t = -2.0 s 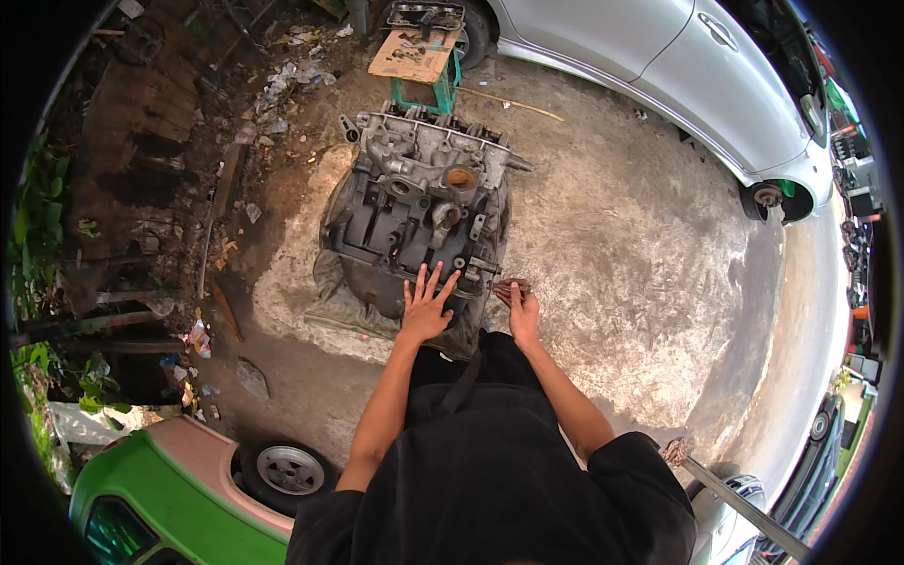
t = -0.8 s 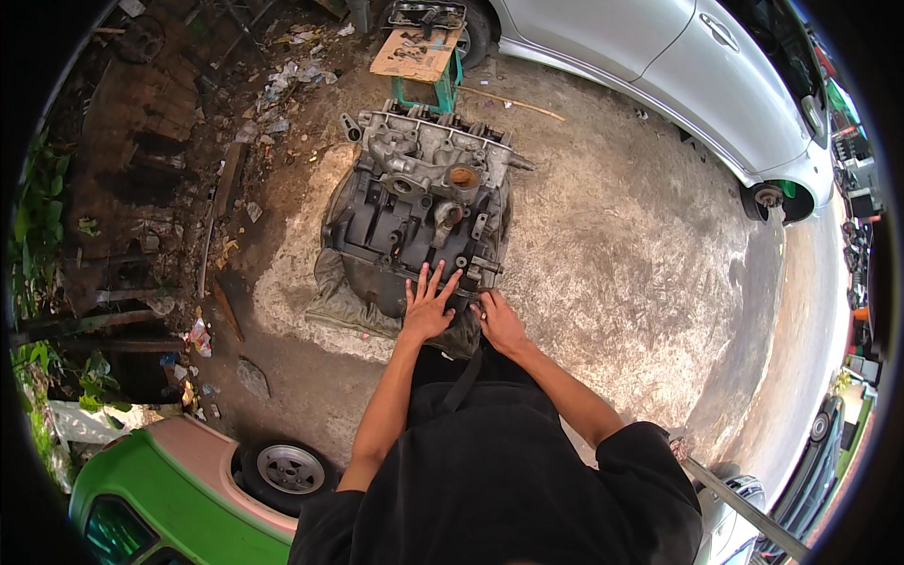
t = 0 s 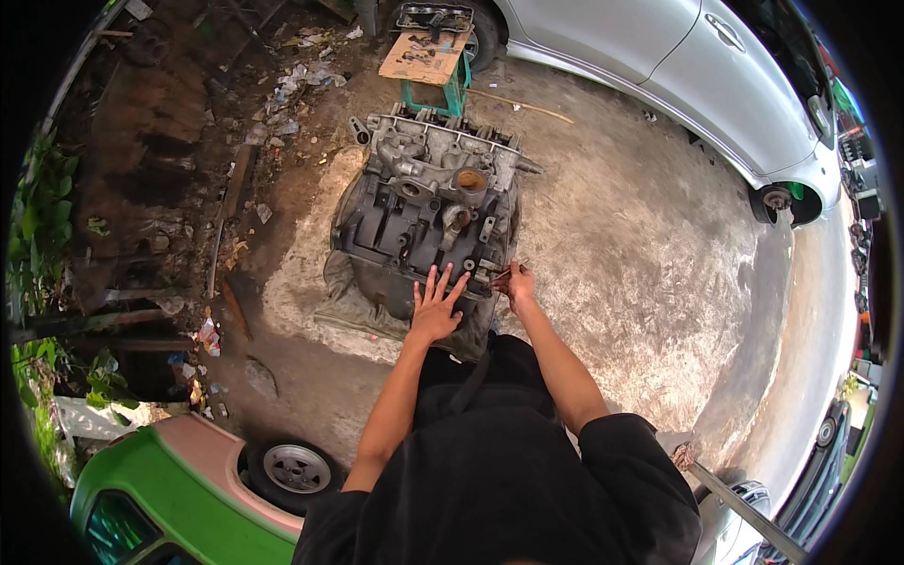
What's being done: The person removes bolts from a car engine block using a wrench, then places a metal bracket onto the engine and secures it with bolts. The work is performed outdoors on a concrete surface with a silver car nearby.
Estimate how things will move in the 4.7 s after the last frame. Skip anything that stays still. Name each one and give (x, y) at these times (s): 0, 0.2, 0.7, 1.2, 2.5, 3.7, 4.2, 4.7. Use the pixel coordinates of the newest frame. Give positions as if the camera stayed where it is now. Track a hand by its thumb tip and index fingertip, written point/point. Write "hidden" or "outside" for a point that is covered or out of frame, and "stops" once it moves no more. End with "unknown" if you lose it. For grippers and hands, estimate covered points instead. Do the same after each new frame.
small metal wrench: (506, 274) (513, 277) (526, 277) (500, 293) (486, 295) (496, 290) (487, 293) (514, 280)
right hand: (514, 255)/(504, 267) (521, 262)/(510, 273) (534, 268)/(523, 274) (502, 298)/(502, 291) (487, 299)/(492, 293) (499, 293)/(498, 289) (488, 296)/(492, 292) (523, 266)/(513, 275)

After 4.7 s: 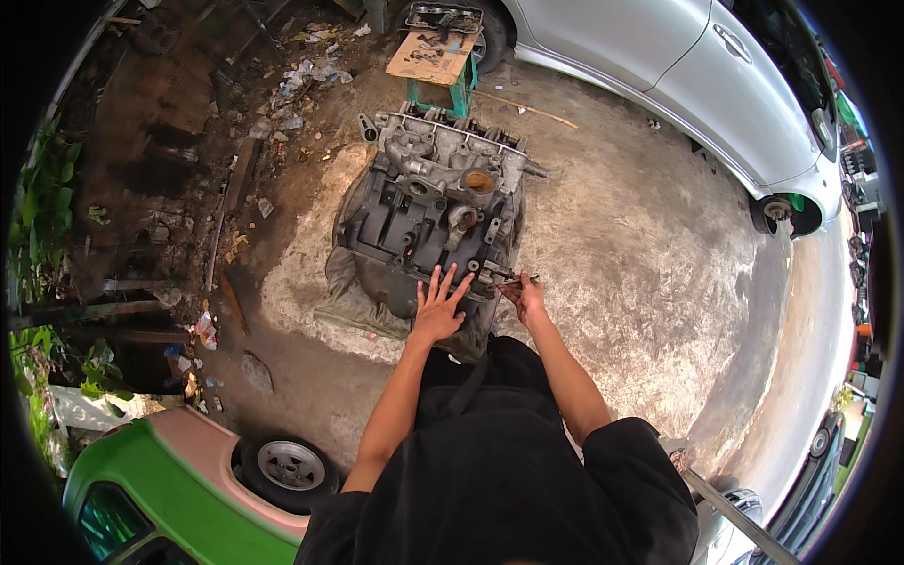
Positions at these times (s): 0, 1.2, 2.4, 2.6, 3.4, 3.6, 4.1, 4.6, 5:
small metal wrench: (516, 282) (498, 293) (527, 277) (521, 287) (496, 292) (493, 294) (493, 289) (525, 287) (511, 285)
right hand: (525, 269)/(515, 278) (497, 296)/(499, 292) (537, 267)/(527, 272) (526, 279)/(517, 284) (499, 292)/(500, 294) (496, 293)/(499, 296) (491, 290)/(497, 288) (539, 276)/(527, 284) (515, 286)/(509, 286)

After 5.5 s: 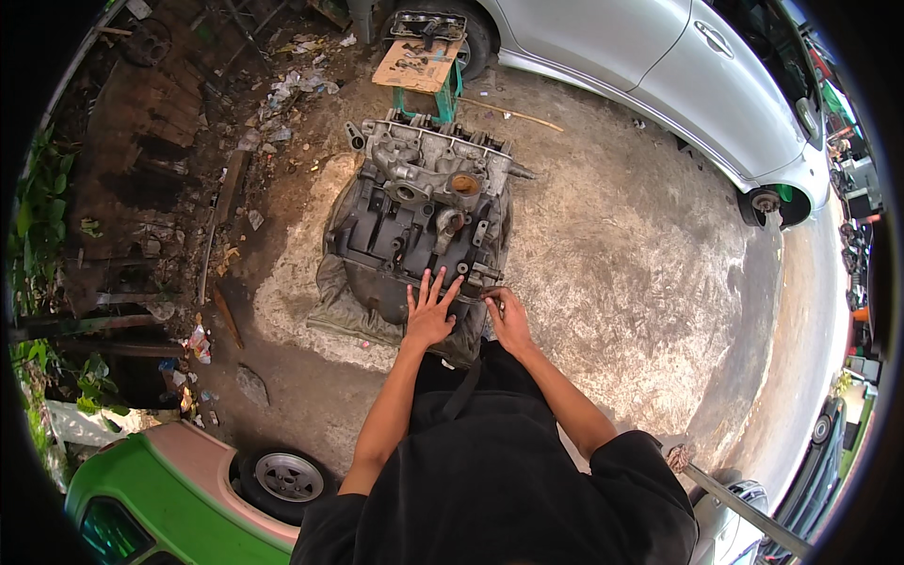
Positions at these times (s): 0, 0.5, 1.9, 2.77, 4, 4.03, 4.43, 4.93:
small metal wrench: (486, 295) (487, 295) (505, 281) (487, 297) (492, 285) (492, 285) (496, 279) (515, 281)
right hand: (489, 299)/(488, 296) (490, 299)/(489, 296) (515, 272)/(506, 276) (492, 295)/(489, 294) (496, 281)/(491, 284) (496, 280)/(491, 284) (504, 265)/(495, 274) (523, 275)/(512, 279)

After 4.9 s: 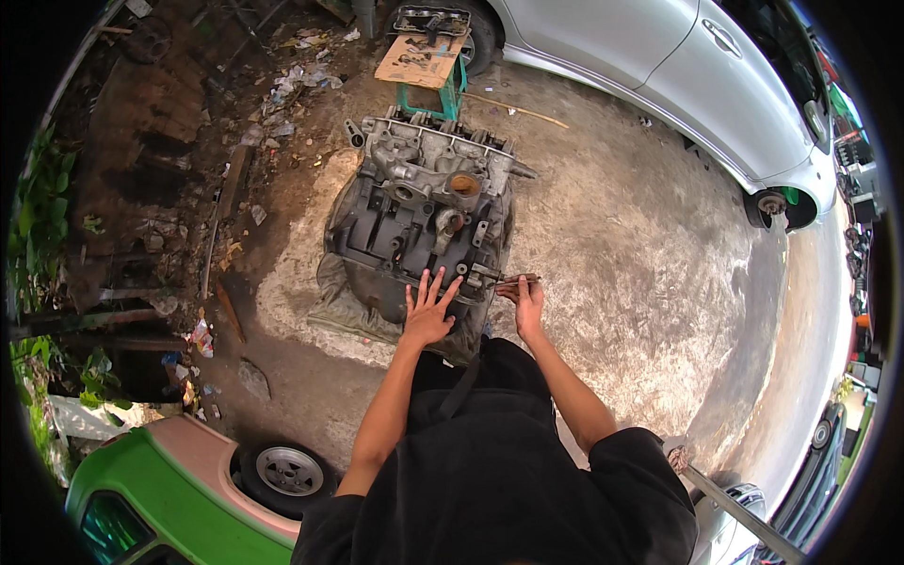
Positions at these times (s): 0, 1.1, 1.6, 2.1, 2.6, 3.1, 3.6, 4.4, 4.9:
small metal wrench: (516, 281) (494, 283) (511, 287) (494, 291) (498, 288) (492, 286) (494, 282) (498, 279) (493, 287)
right hand: (523, 275)/(513, 279) (498, 274)/(491, 281) (520, 278)/(510, 283) (497, 290)/(492, 292) (502, 284)/(496, 287) (497, 279)/(493, 284) (495, 274)/(491, 279) (501, 271)/(495, 280) (497, 279)/(492, 284)

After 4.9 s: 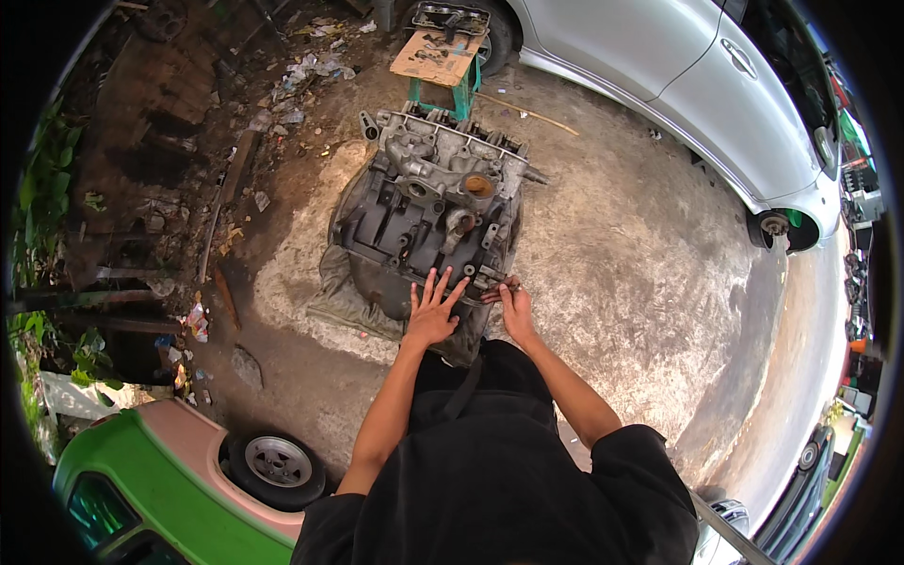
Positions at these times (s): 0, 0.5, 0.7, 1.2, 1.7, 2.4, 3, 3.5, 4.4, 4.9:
small metal wrench: (497, 290) (500, 290) (526, 286) (495, 294) (491, 300) (497, 285) (511, 291) (509, 290) (495, 294) (505, 282)
right hand: (502, 282)/(497, 287) (516, 283)/(507, 285) (536, 280)/(526, 283) (499, 294)/(495, 296) (496, 300)/(492, 301) (502, 276)/(498, 281) (521, 284)/(512, 286) (513, 284)/(506, 288) (497, 295)/(493, 296) (515, 275)/(505, 277)

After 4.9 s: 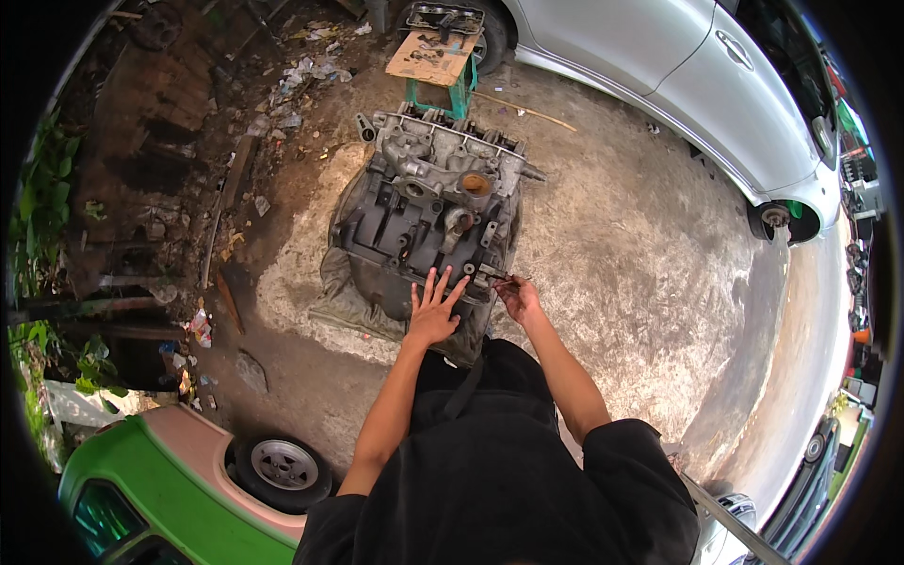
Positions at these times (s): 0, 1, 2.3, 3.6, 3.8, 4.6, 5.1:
small metal wrench: (506, 280) (484, 303) (499, 300) (504, 301) (495, 298) (490, 291) (487, 300)
right hand: (516, 273)/(506, 275) (488, 308)/(487, 308) (494, 306)/(496, 298) (498, 309)/(504, 297) (488, 306)/(490, 299) (485, 293)/(489, 303) (478, 306)/(488, 294)

